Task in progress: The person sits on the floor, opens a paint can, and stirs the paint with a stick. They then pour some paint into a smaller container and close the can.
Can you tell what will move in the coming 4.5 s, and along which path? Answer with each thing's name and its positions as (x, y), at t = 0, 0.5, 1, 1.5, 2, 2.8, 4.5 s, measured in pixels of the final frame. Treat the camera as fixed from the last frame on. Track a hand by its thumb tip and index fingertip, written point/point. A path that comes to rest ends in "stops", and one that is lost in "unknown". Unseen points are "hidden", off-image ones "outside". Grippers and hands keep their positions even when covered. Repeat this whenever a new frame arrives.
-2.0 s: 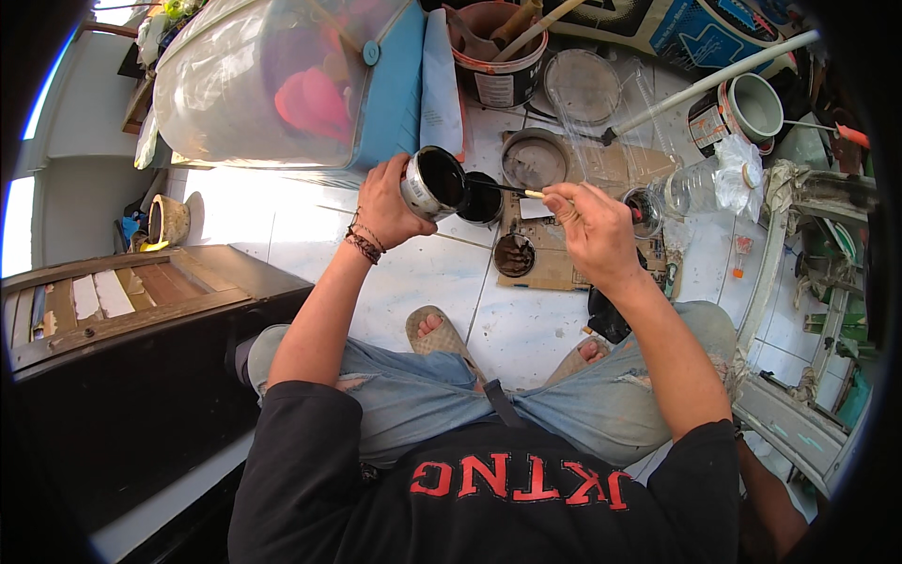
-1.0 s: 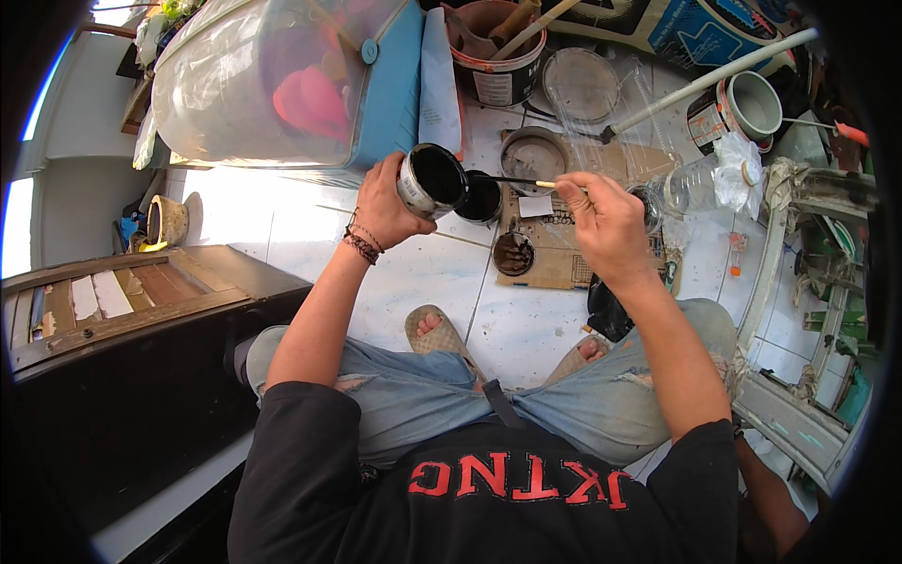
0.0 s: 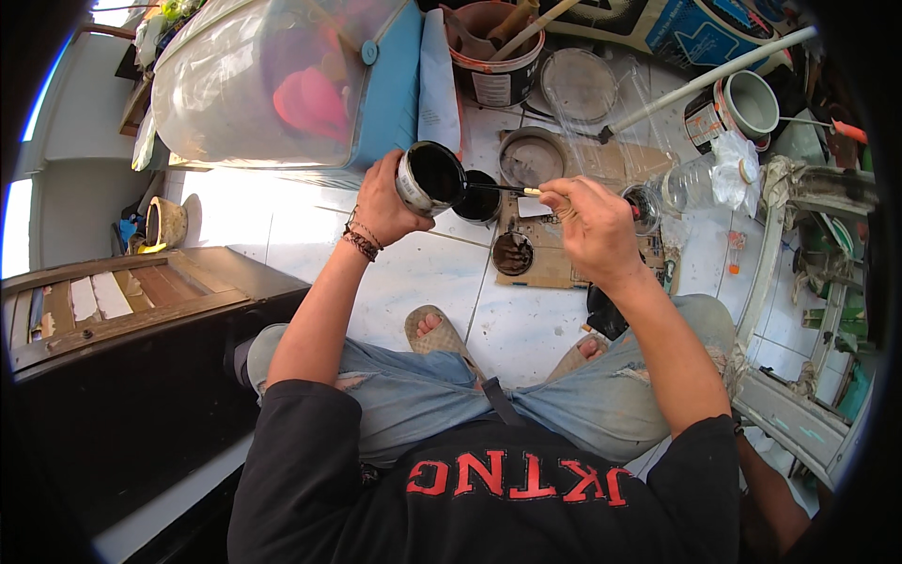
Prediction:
metal paint can: (430, 178) (428, 180) (430, 178) (434, 182) (438, 183) (428, 181) (416, 193)
wooden stirring stick: (509, 188) (504, 186) (511, 181) (510, 176) (505, 178) (528, 157) (498, 174)
left hand: (427, 218)/(405, 153) (426, 219)/(405, 156) (425, 216)/(405, 153) (428, 223)/(411, 155) (430, 226)/(415, 156) (424, 222)/(402, 155) (416, 239)/(404, 163)
right hand: (545, 197)/(547, 187) (538, 199)/(542, 187) (548, 189)/(552, 180) (546, 183)/(550, 174) (539, 176)/(544, 170) (588, 141)/(581, 152) (514, 167)/(525, 173)

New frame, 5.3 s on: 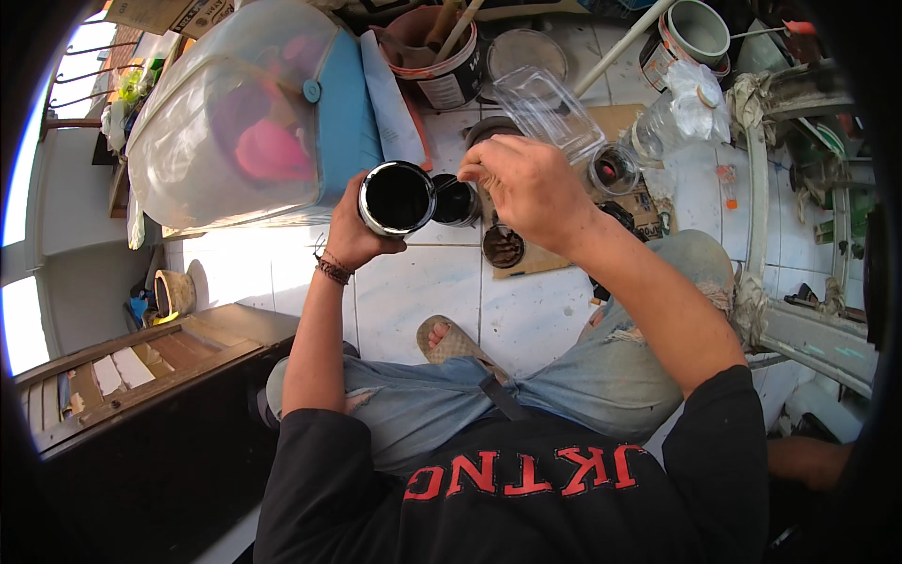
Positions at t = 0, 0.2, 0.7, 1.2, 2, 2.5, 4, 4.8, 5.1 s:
metal paint can: (396, 199) (397, 202) (403, 207) (390, 196) (351, 179) (350, 181) (432, 138) stops
wooden stirring stick: (451, 182) (453, 163) (447, 178) (464, 177) (480, 179) (500, 167) (457, 131) (466, 118) (472, 133)
left hand: (403, 243)/(375, 174) (402, 246)/(377, 175) (403, 252)/(386, 178) (399, 236)/(366, 175) (378, 226)/(319, 163) (381, 219)/(318, 171) (433, 170)/(388, 102) (439, 180)/(390, 108) (434, 181)/(384, 110)
right hand: (471, 174)/(471, 167) (485, 161)/(479, 159) (477, 174)/(467, 169) (489, 170)/(487, 165) (489, 165)/(494, 159) (548, 133)/(548, 154) (533, 129)/(466, 97) (553, 124)/(501, 81) (524, 137)/(518, 91)

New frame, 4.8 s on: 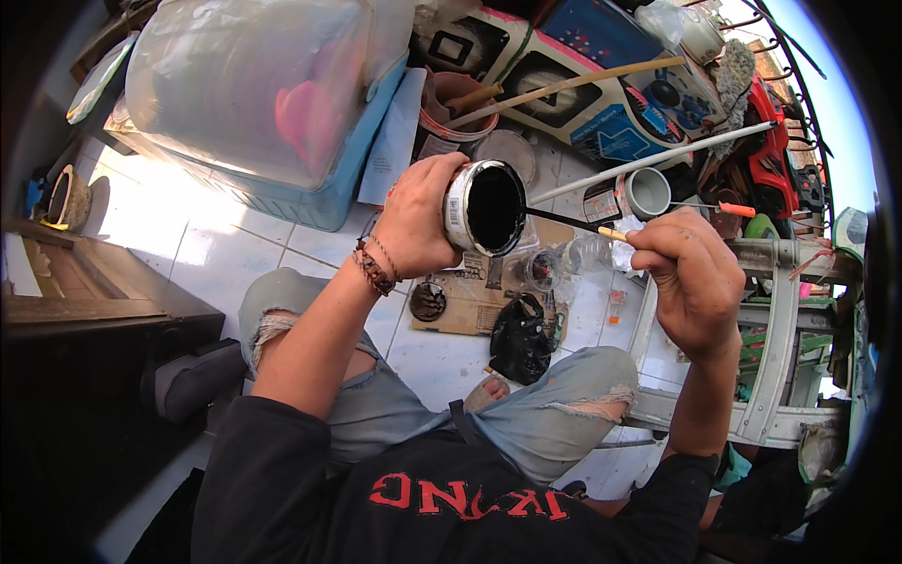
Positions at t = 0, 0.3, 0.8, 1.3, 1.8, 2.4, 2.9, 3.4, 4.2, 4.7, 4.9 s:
metal paint can: (483, 207) (477, 204) (473, 201) (446, 167) (411, 126) (406, 130) (427, 137) (461, 146) (453, 159) (471, 160) (471, 160)
wooden stirring stick: (584, 226) (582, 235) (585, 228) (596, 199) (437, 244) (430, 241) stops
left hand: (464, 234)/(468, 163) (456, 232)/(459, 160) (452, 233)/(455, 159) (442, 216)/(417, 134) (427, 178)/(374, 106) (425, 180)/(375, 108) (453, 177)/(416, 102) (491, 182)/(482, 119) (458, 200)/(453, 135) (477, 209)/(478, 143) (484, 213)/(478, 141)
right hand: (631, 255)/(644, 238) (621, 255)/(639, 241) (631, 233)/(644, 229) (694, 207)/(675, 214) (439, 240)/(447, 238) (518, 257)/(517, 258) (422, 324)/(451, 295) (405, 336)/(397, 331) (405, 319)/(397, 306) (433, 326)/(413, 304) (443, 327)/(431, 315)

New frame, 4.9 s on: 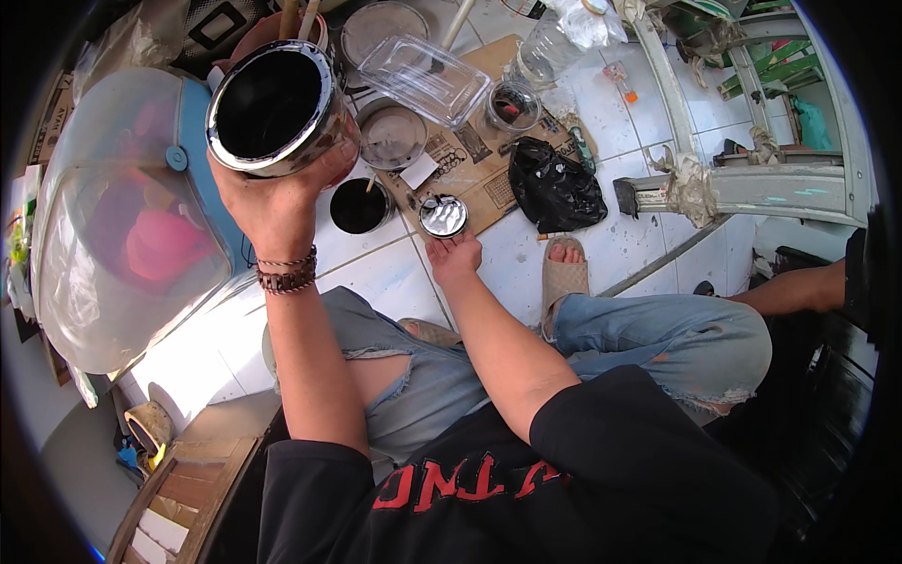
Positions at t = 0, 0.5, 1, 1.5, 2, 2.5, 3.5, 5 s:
metal paint can: (282, 117) (203, 133) (307, 91) (397, 79) (373, 101) (476, 171) (460, 178) (465, 162)
round paint can lid with red label: (444, 216) (460, 206) (523, 56) (389, 21) (336, 72) (468, 165) (447, 172) (469, 161)
left hand: (353, 145)/(272, 92) (308, 138)/(226, 113) (408, 137)/(313, 70) (459, 148)/(384, 64) (476, 147)/(386, 76) (506, 194)/(454, 151) (490, 190)/(446, 165) (495, 186)/(429, 153)
right hand: (470, 228)/(451, 225) (489, 207)/(477, 204) (600, 73)/(579, 62) (485, 38)/(483, 37) (449, 138)/(442, 105) (484, 193)/(485, 176) (458, 212)/(469, 181) (531, 239)/(547, 243)

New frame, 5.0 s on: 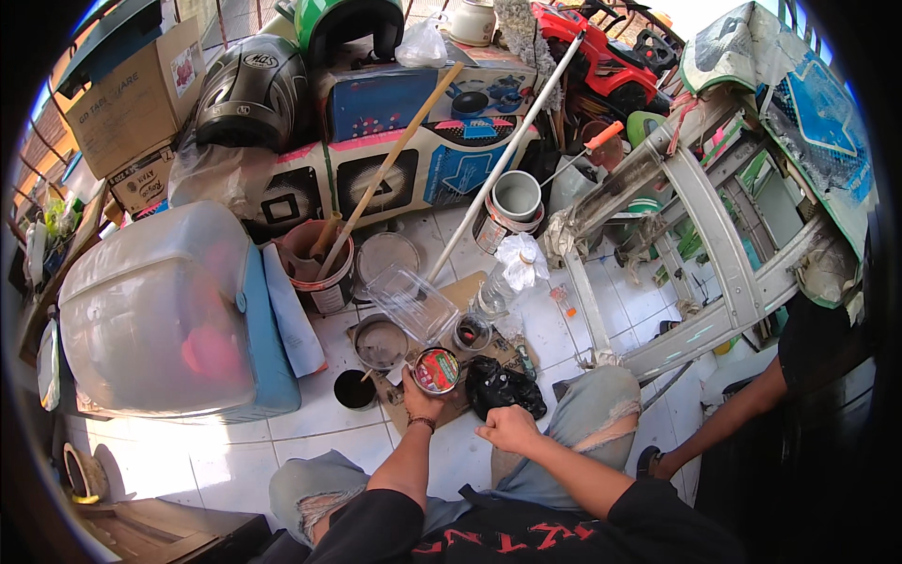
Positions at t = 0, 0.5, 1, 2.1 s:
wooden stirring stick: (365, 376) (365, 376) (364, 376) (273, 313)
small black mixing container: (355, 389) (355, 389) (354, 389) (252, 331)
left hand: (453, 392)/(406, 362) (371, 433)/(328, 427) (378, 401)/(334, 386) (304, 348)/(273, 314)
right hand: (476, 426)/(488, 429) (436, 460)/(435, 456) (457, 462)/(453, 453) (380, 398)/(393, 378)

